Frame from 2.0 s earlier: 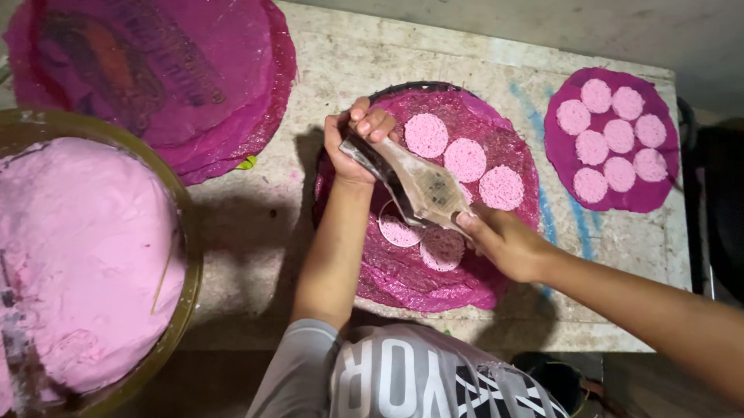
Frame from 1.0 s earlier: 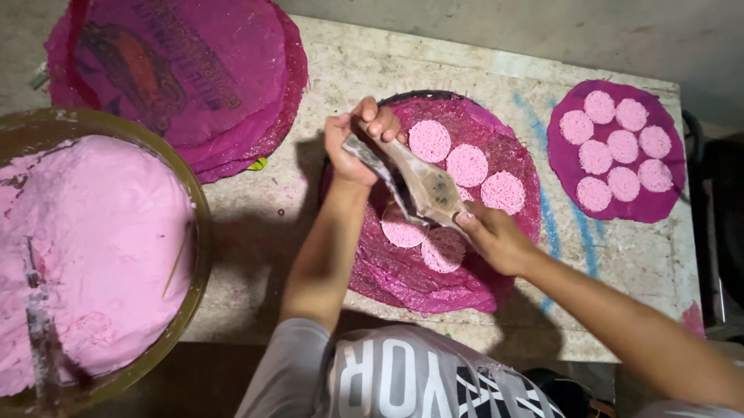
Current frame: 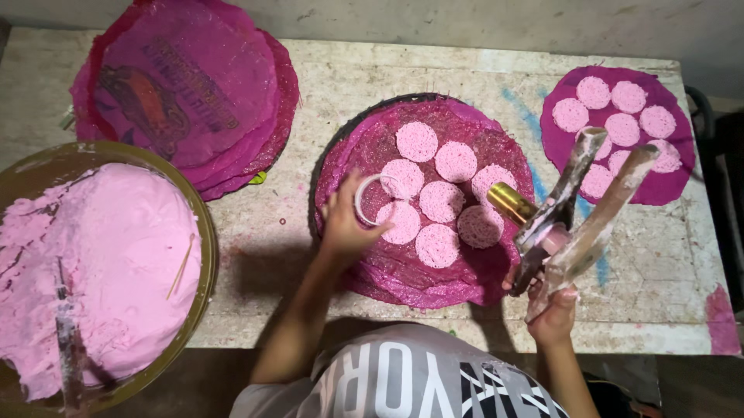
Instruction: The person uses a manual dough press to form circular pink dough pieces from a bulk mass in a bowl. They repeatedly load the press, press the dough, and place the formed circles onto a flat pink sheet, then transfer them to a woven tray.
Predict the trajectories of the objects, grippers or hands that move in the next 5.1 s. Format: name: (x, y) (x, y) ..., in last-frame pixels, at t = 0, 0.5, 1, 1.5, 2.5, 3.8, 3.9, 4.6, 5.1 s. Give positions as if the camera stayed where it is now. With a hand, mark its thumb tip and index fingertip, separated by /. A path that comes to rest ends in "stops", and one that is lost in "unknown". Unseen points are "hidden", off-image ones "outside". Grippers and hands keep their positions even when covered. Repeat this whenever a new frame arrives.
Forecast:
wooden dough press with brass barrel: (556, 232) (538, 223) (396, 187) (368, 179) (369, 161) (456, 167) (475, 172) (457, 178) (216, 138)
white ring mold: (377, 200) (361, 191) (341, 193) (341, 193) (341, 193) (350, 198) (353, 198) (289, 246) (269, 293)
left hand: (392, 230)/(351, 172) (376, 221)/(341, 161) (269, 124)/(310, 127) (262, 137)/(288, 149) (266, 109)/(291, 126) (341, 225)/(348, 197) (345, 221)/(336, 172) (305, 271)/(252, 215) (287, 326)/(268, 294)
right hand: (573, 297)/(528, 260) (558, 283)/(516, 253) (421, 179)/(423, 220) (390, 171)/(416, 205) (390, 157)/(406, 189) (482, 203)/(451, 220) (501, 211)/(463, 218) (481, 241)/(451, 246) (212, 179)/(233, 161)

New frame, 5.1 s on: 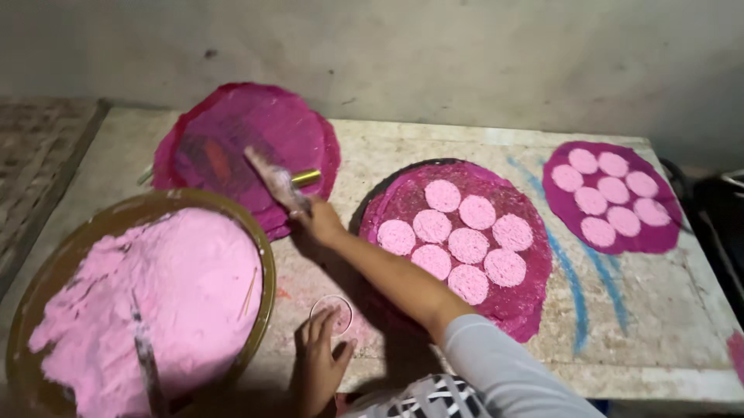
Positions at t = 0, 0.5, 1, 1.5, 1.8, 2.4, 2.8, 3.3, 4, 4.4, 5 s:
wooden dough press with brass barrel: (282, 186) (290, 184) (290, 184) (290, 184) (290, 184) (290, 184) (290, 184) (290, 184) (328, 116) (481, 226) (564, 411)
white ring mold: (331, 315) (356, 323) (354, 309) (354, 309) (354, 309) (354, 309) (354, 309) (354, 309) (412, 269) (421, 265) (437, 257)
dark pink mesh sheet with dough circles: (459, 242) (459, 242) (474, 237) (477, 236) (518, 236) (664, 268) (648, 258) stops
left hand: (352, 342)/(338, 309) (377, 290)/(376, 271) (417, 270)/(403, 261) (427, 254)/(420, 257) (480, 218)/(469, 218) (625, 214)/(619, 208) (533, 224)/(529, 209) (345, 312)/(323, 305) (393, 261)/(390, 258) (472, 269)/(459, 228) (540, 400)/(557, 391)
right hand: (290, 211)/(306, 197) (527, 212)/(525, 200) (551, 205)/(550, 199) (546, 195)/(549, 191) (601, 194)/(601, 191) outside (690, 285)/(691, 272) (442, 252)/(435, 236) (360, 163)/(367, 151) (522, 266)/(514, 258) outside

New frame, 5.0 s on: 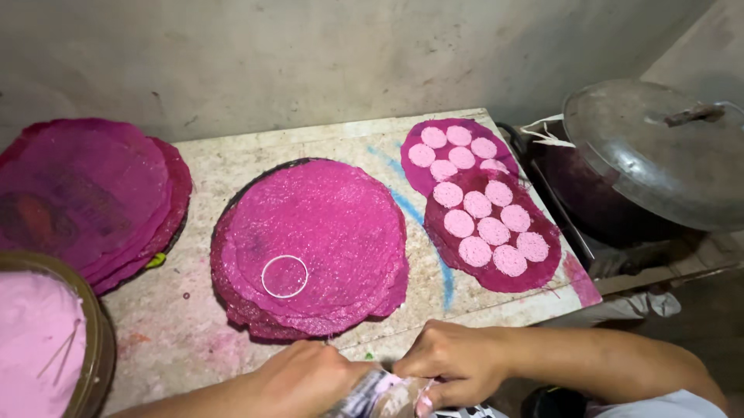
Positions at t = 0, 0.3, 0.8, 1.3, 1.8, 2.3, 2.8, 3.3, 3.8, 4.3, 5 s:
wooden dough press with brass barrel: (384, 397) (308, 374) (246, 348) (71, 408) outside outside outside outside outside outside outside
left hand: (346, 397)/(365, 381) (274, 367)/(286, 347) (248, 393)/(252, 379) outside outside outside outside outside outside outside outside
right hand: (420, 417)/(423, 390) (423, 376)/(422, 356) (285, 293)/(257, 274) (68, 400)/outside outside outside outside outside (1, 409)/outside outside (21, 346)/outside

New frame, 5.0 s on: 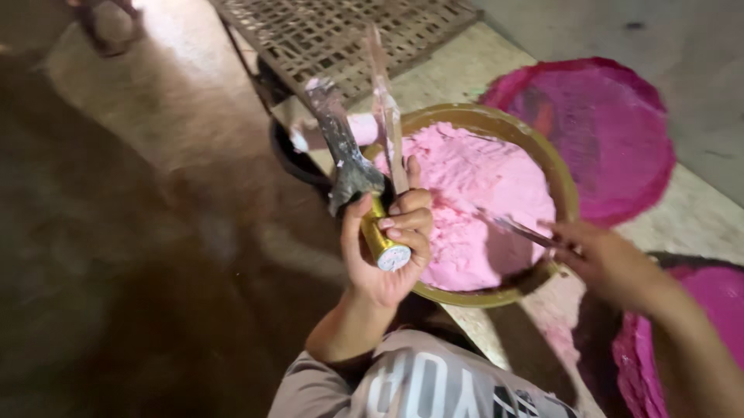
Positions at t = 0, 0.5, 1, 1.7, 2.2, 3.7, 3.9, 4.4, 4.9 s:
wooden dough press with brass barrel: (362, 174) (402, 223) (376, 221) (392, 238) (391, 242) (403, 247) (401, 248) (396, 243) (399, 241)
thin bamboo skewer: hidden hidden hidden (497, 315) (419, 287) (409, 284) (409, 284) (406, 273) (405, 267)
left hand: (366, 205)/(412, 171) (406, 237)/(407, 231) (389, 235)/(391, 224) (386, 226)/(375, 192) (390, 239)/(380, 207) (404, 245)/(399, 216) stops
right hand: (554, 248)/(543, 221) (586, 234)/(583, 225) (553, 276)/(544, 263) (617, 313)/(612, 303) (479, 340)/(464, 321) (434, 325)/(416, 301) (442, 323)/(421, 300) (438, 305)/(428, 286) (429, 302)/(428, 285)

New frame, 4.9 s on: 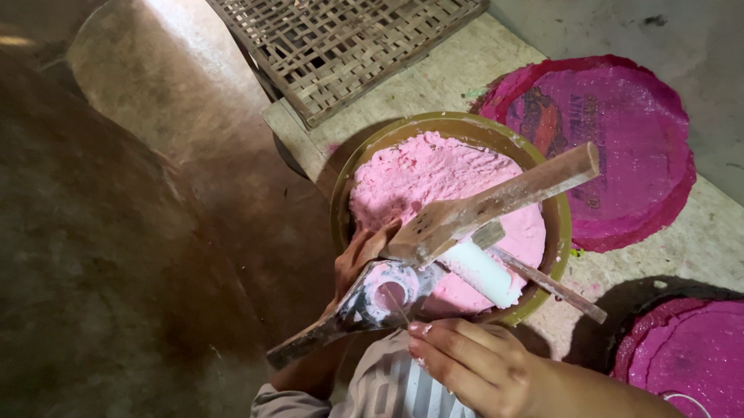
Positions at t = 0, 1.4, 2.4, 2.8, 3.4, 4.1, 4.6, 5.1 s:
wooden dough press with brass barrel: (401, 269) (410, 276) (411, 270) (413, 272) stops
thin bamboo skewer: (401, 311) (409, 316) (403, 313) (416, 316) (412, 315) (412, 314) (415, 310) (422, 318)
left hand: (410, 274)/(406, 247) (408, 269)/(402, 256) (417, 268)/(407, 235) (412, 266)/(407, 245) (413, 263)/(409, 241) (418, 262)/(411, 231) stops
right hand: (426, 351)/(425, 335) (434, 366)/(429, 344) (420, 359)/(411, 344) (458, 381)/(435, 346) (440, 373)/(428, 347) (435, 364)/(425, 342) (437, 358)/(439, 344) (448, 351)/(437, 336)

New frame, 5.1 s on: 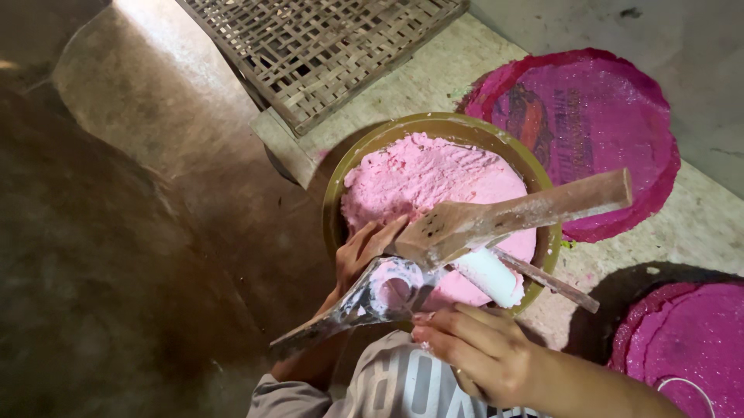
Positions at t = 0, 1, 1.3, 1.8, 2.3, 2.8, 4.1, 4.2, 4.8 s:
wooden dough press with brass barrel: (407, 267) (378, 238) (448, 294) (493, 300) (375, 208) (317, 196) (342, 151) (339, 131) (397, 159)
dough-smeared knife: (542, 278) (542, 278) (542, 278) (542, 278) (542, 278) (494, 267) (438, 193) (431, 191) (394, 170)
thin bamboo skewer: (410, 311) (562, 322) (589, 382) outside (707, 310) (559, 190) stops
left hand: (405, 253)/(398, 226) (384, 278)/(425, 220) (452, 326)/(501, 274) (499, 333)/(551, 284) (380, 245)/(422, 209) (346, 220)/(348, 217) (358, 186)/(351, 166) (349, 158)/(339, 132) (395, 178)/(403, 142)
right hand: (438, 342)/(426, 327) (618, 293)/(611, 285) (633, 339)/(621, 328) (700, 381)/(705, 372) outside (515, 286)/(524, 270) (460, 213)/(453, 200) (462, 218)/(428, 188) (436, 193)/(434, 181)

